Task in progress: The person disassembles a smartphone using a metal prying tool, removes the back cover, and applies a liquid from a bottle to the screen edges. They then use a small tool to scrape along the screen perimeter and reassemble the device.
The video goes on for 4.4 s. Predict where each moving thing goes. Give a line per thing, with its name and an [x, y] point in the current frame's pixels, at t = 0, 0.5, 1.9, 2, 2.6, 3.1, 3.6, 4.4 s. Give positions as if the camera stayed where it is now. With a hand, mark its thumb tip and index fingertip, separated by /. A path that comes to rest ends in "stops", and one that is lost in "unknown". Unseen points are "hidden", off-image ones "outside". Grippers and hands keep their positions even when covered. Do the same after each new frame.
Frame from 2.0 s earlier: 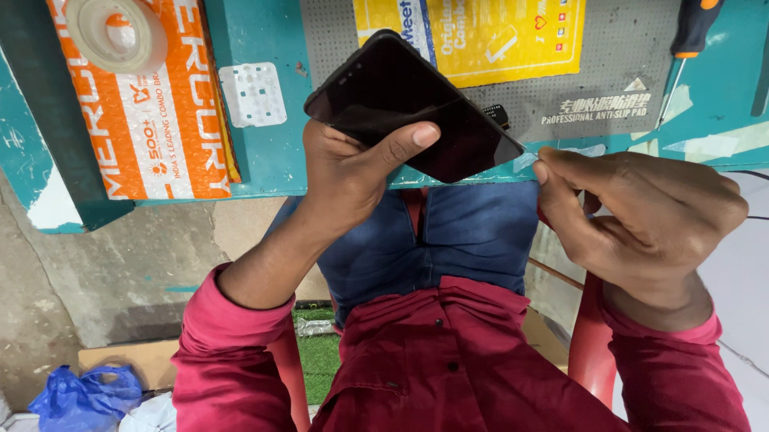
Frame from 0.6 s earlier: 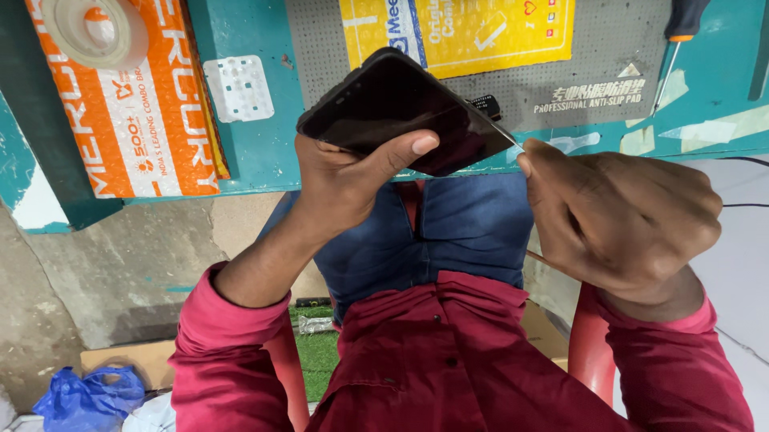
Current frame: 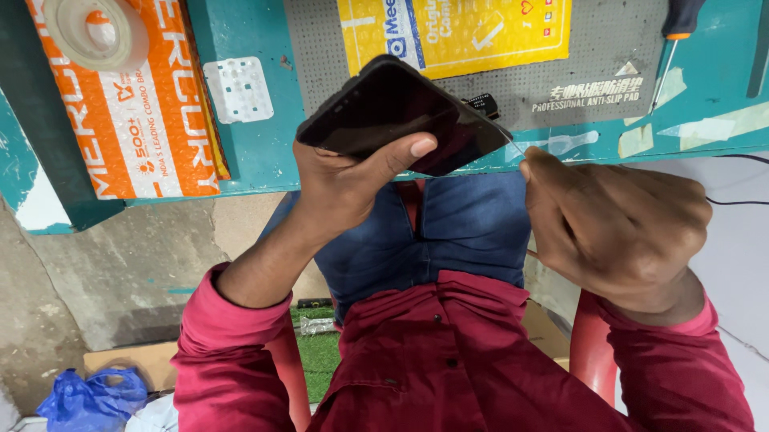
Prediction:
black smartphone with open back: [401, 116] [395, 95] [389, 101] [390, 102] [385, 106] [386, 105] [385, 113] [386, 117]
small metal blade: [513, 143] [511, 132] [515, 145] [515, 146] [512, 147] [513, 148] [511, 155] [503, 157]
left hand: [426, 143]/[419, 116] [416, 123]/[412, 110] [409, 131]/[393, 88] [410, 131]/[392, 85] [406, 135]/[379, 59] [405, 135]/[378, 58] [404, 142]/[387, 97] [404, 149]/[393, 128]
right hand: [538, 157]/[535, 155] [530, 149]/[535, 143] [537, 137]/[540, 145] [537, 137]/[541, 145] [534, 135]/[541, 138] [533, 135]/[542, 135] [532, 142]/[537, 139] [521, 145]/[523, 142]

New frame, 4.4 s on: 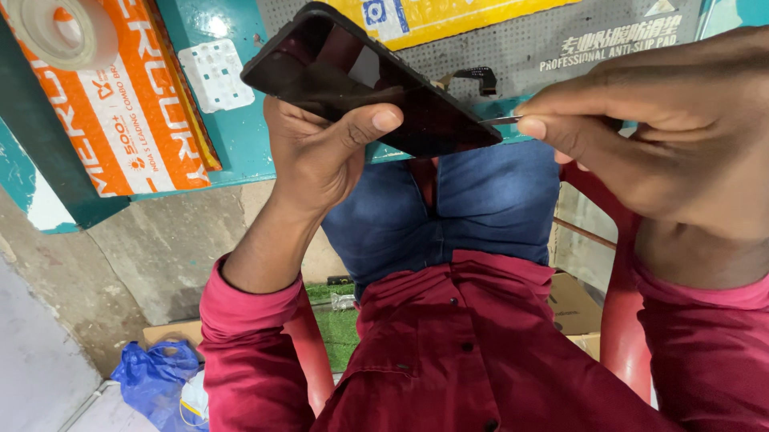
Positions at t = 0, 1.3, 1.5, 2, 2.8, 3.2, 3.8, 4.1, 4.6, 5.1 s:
black smartphone with open back: [367, 84] [378, 79] [385, 74] [386, 80] [383, 86] [384, 81] [375, 82] stops
small metal blade: [505, 120] [485, 98] [476, 82] [429, 40] [416, 39] [477, 105] [507, 130] [512, 133] [518, 128] [515, 126]
left hand: [390, 119]/[377, 95] [409, 111]/[398, 92] [411, 107]/[405, 89] [410, 113]/[409, 91] [409, 123]/[411, 110] [405, 116]/[406, 91] [398, 106]/[396, 105] [405, 112]/[402, 92] [407, 116]/[406, 94] [406, 117]/[404, 104]
right hand: [526, 103]/[528, 100] [517, 100]/[513, 89] [510, 88]/[508, 84] [488, 81]/[464, 62] [474, 86]/[459, 73] [505, 105]/[501, 111] [531, 135]/[536, 125] [533, 125]/[541, 117] [542, 110]/[545, 104] [540, 114]/[546, 111]

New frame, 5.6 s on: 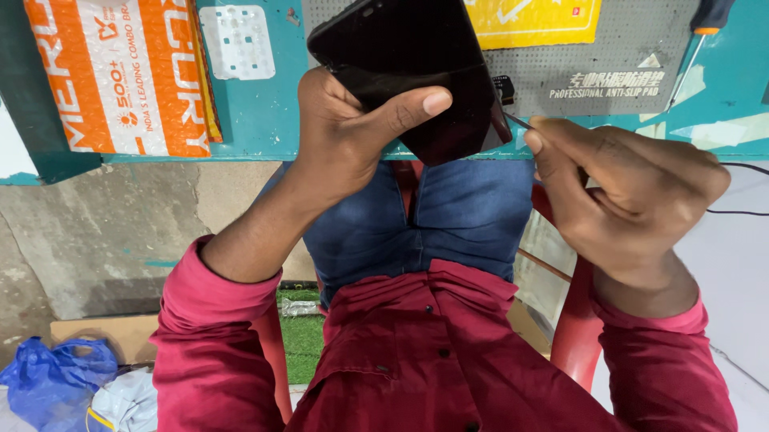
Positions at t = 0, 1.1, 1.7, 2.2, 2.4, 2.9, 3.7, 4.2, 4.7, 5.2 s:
black smartphone with open back: [416, 70] [413, 76] [410, 70] [411, 78] [412, 79] [408, 84] [416, 54] [387, 75] [399, 60] [399, 52]
small metal blade: [519, 121] [519, 110] [514, 95] [512, 99] [515, 100] [578, 39] [550, 76] [563, 70] [575, 64] [575, 64]
left hand: [439, 102]/[435, 90] [439, 109]/[438, 103] [431, 86]/[433, 73] [415, 76]/[424, 78] [405, 70]/[416, 68] [375, 56]/[398, 49] [408, 88]/[400, 31] [370, 68]/outside [404, 118]/outside [422, 124]/outside
right hand: [543, 129]/[549, 126] [545, 96]/[548, 94] [535, 87]/[539, 78] [534, 92]/[537, 84] [534, 96]/[536, 89] [604, 59]/[601, 56] [566, 83]/[575, 57] [449, 185]/[466, 121] [441, 152]/[453, 141] [453, 156]/[460, 135]

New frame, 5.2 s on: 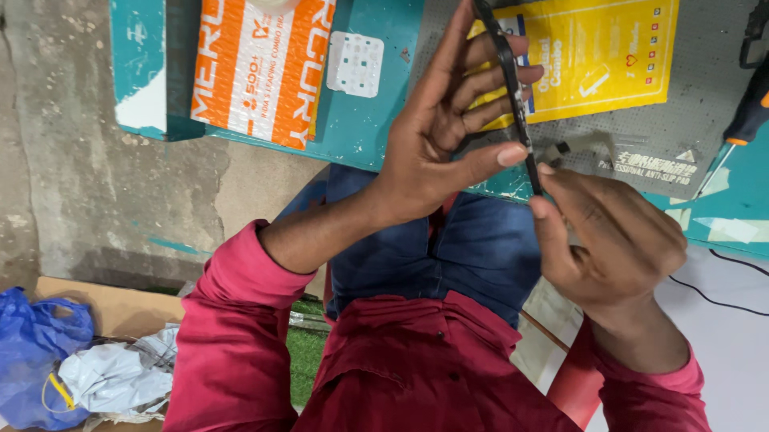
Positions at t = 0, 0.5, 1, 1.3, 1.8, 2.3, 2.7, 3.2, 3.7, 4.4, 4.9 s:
black smartphone with open back: [513, 94] [523, 103] [505, 101] [472, 111] [461, 104] [483, 70] [495, 72] [478, 85] [481, 120] [486, 115] [465, 117]
metal tweezers: hidden hidden hidden hidden hidden hidden outside outside outside [728, 242] [633, 242]
left hand: [517, 154]/[464, 8] [517, 150]/[455, 20] [501, 148]/[474, 36] [437, 107]/[490, 45] [413, 84]/[494, 37] [459, 95]/[504, 20] [478, 126]/[515, 19] [466, 144]/outside [464, 160]/[500, 8] [417, 95]/[542, 65] [385, 96]/[541, 63]
right hand: [532, 186]/[546, 170] [550, 181]/[555, 172] [529, 195]/[538, 180] [603, 183]/[613, 158] [719, 170]/[728, 147] outside outside outside outside [711, 226]/[698, 192] [602, 225]/[601, 206]

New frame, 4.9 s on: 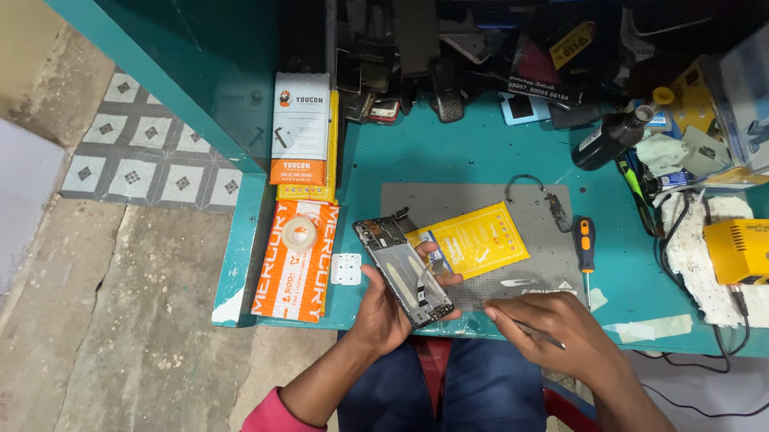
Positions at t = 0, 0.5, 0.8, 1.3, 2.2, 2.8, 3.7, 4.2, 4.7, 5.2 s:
black smartphone with open back: [402, 271] [410, 272] [413, 268] [413, 262] [420, 271] [419, 273] [431, 287] [403, 303] stops
metal tweezers: [519, 324] [543, 324] [573, 322] [552, 326] [506, 346] [504, 346] [512, 351] [506, 356] [499, 359] [496, 359]
left hand: [362, 265]/[432, 245] [395, 288]/[430, 246] [400, 293]/[434, 248] [409, 299]/[434, 244] [410, 314]/[441, 271] [412, 310]/[439, 267] [436, 356]/[437, 274] [425, 360]/[424, 280] [419, 352]/[418, 283] [419, 356]/[416, 285]
right hand: [495, 316]/[490, 306] [508, 318]/[501, 306] [538, 318]/[534, 308] [523, 314]/[515, 303] [471, 338]/[464, 327] [466, 338]/[461, 323] [471, 343]/[468, 338] [470, 348]/[468, 346] [462, 351]/[462, 348] [458, 347]/[461, 349]

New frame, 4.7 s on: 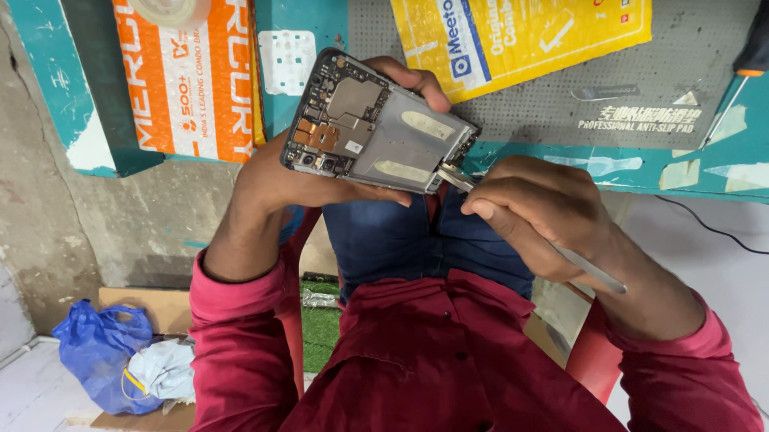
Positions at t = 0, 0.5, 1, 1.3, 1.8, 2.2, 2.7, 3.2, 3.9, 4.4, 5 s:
black smartphone with open back: [377, 127] [373, 133] [375, 130] [375, 122] [379, 123] [375, 124] [366, 99] [376, 31] [403, 68] [411, 64] [437, 79]
small metal blade: [606, 91] [606, 91] [606, 91] [606, 91] [606, 91] [606, 91] [606, 91] [606, 91] [585, 109] [596, 103] [485, 171]
metal tweezers: [533, 230] [529, 239] [504, 256] [493, 257] [517, 240] outside outside outside outside hidden hidden
left hand: [406, 208]/[409, 96] [405, 215]/[402, 104] [405, 214]/[405, 104] [411, 206]/[405, 96] [410, 208]/[406, 88] [409, 204]/[407, 86] [418, 199]/[395, 27] [414, 80]/outside [389, 72]/[370, 5] [398, 83]/[375, 22] [402, 75]/[378, 17]
right hand: [475, 210]/[475, 203] [468, 214]/[474, 208] [467, 194]/[477, 224] [463, 187]/[472, 220] [470, 172]/[480, 221] [731, 142]/[689, 170] outside [645, 110]/[669, 88] [594, 127]/[617, 109] [605, 127]/[620, 110] [507, 183]/[517, 166]

